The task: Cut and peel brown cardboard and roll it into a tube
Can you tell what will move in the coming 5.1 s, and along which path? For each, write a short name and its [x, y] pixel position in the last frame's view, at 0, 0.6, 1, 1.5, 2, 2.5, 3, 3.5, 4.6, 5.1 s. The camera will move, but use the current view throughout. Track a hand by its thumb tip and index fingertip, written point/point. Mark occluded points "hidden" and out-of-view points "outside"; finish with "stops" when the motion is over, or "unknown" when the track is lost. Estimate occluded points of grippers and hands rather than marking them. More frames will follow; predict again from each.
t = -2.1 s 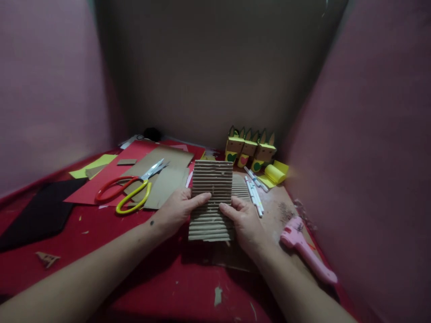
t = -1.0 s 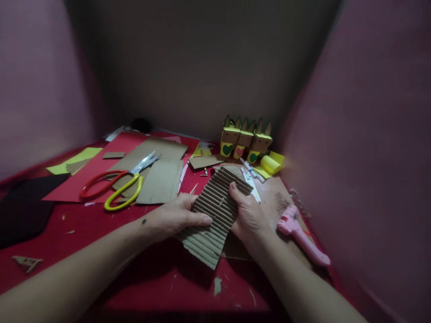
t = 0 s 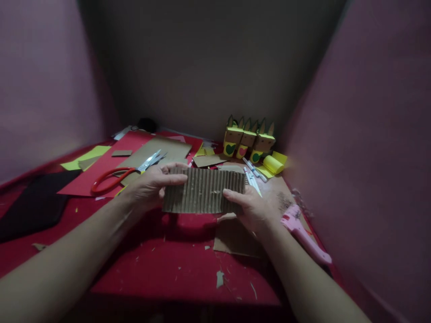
brown corrugated cardboard strip: [204, 191] [209, 189] [210, 188] [209, 182] [205, 192] [208, 195] [209, 198] [214, 201] [218, 182] [212, 180]
left hand: [191, 179]/[191, 174] [202, 185]/[194, 194] [203, 187]/[198, 189] [195, 179]/[197, 181] [207, 192]/[212, 179] [212, 190]/[215, 185] [211, 188]/[217, 187] [214, 193]/[217, 201] [214, 198]/[215, 206] [214, 194]/[216, 197]
right hand: [225, 192]/[221, 186] [219, 195]/[220, 181] [218, 192]/[219, 183] [218, 189]/[223, 177] [221, 186]/[218, 193] [219, 186]/[214, 192] [216, 187]/[210, 188] [214, 192]/[212, 185] [213, 196]/[211, 187] [212, 195]/[211, 195]

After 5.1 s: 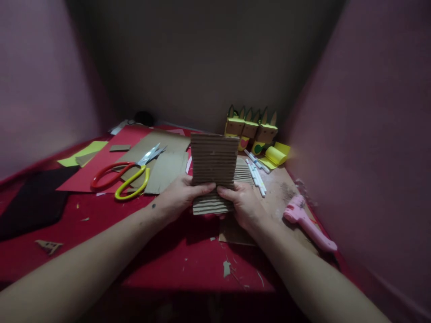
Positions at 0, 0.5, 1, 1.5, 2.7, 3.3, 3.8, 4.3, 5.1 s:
brown corrugated cardboard strip: [213, 171] [211, 166] [212, 166] [211, 163] [227, 170] [215, 187] [211, 218] [209, 200] [200, 184]
left hand: [217, 185]/[218, 189] [214, 189]/[214, 192] [215, 189]/[204, 202] [215, 193]/[207, 201] [220, 202]/[212, 211] [218, 186]/[217, 194] [216, 184]/[212, 199] [202, 164]/[208, 172] [187, 162]/[193, 160]
right hand: [215, 187]/[214, 187] [215, 182]/[214, 192] [216, 183]/[217, 197] [215, 186]/[218, 198] [216, 188]/[218, 180] [216, 185]/[215, 180] [225, 175]/[220, 180] [213, 190]/[209, 188] [210, 204]/[205, 191]

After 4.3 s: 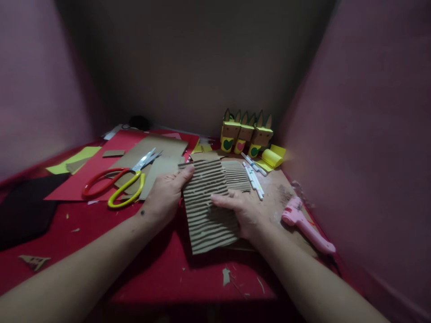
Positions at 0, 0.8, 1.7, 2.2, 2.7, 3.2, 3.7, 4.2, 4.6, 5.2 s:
brown corrugated cardboard strip: [207, 205] [198, 188] [211, 199] [210, 196] [204, 199] [213, 204] [212, 205] [210, 202] [221, 183] [214, 186]
left hand: [200, 169]/[206, 176] [185, 166]/[191, 164] [208, 188]/[219, 181] [208, 186]/[216, 183] [208, 187]/[211, 177] [216, 206]/[226, 186] [212, 207]/[226, 188] [212, 214]/[221, 186] [197, 172]/[194, 180] [204, 181]/[203, 187]
right hand: [212, 195]/[208, 193] [209, 210]/[204, 196] [221, 192]/[221, 190] [226, 190]/[225, 188] [222, 191]/[222, 198] [225, 193]/[225, 193] [225, 195]/[225, 193] [222, 190]/[222, 192] [232, 176]/[229, 176] [229, 177]/[221, 179]

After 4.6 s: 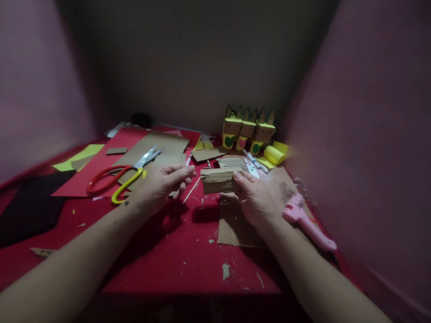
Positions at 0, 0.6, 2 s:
left hand: [196, 169]/[193, 178] [203, 178]/[202, 184] [199, 183]/[198, 162]
right hand: [232, 173]/[228, 173] [228, 174]/[220, 176] [224, 180]/[217, 179]

